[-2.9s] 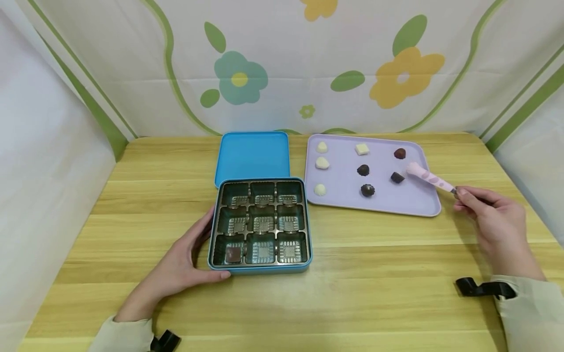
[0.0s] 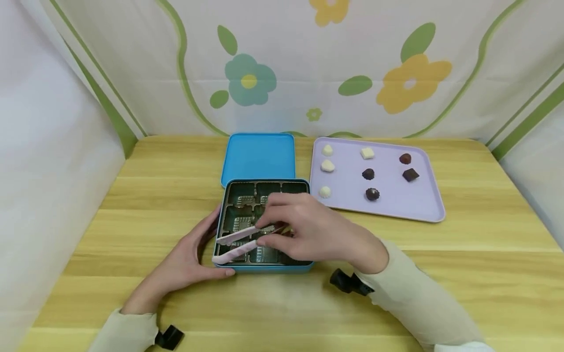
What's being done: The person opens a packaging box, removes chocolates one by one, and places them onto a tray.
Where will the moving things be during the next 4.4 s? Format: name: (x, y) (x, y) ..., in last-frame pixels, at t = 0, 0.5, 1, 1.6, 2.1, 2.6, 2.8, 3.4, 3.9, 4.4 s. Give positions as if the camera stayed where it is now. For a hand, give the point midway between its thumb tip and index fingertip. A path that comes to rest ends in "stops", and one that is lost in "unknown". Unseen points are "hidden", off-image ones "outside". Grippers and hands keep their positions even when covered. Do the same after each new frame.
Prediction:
pink-tipped metal tongs: (254, 238) (250, 238) (261, 231) (295, 219) (360, 201) (421, 193) (446, 194) (468, 203) (449, 193) (379, 229)
brown square chocolate: hidden (235, 250) (231, 248) (256, 233) (316, 197) (374, 183) (396, 187) (417, 199) stops
right hand: (256, 239) (249, 240) (265, 232) (305, 215) (371, 196) (434, 195) (459, 196) (486, 199) (463, 194) (388, 234)

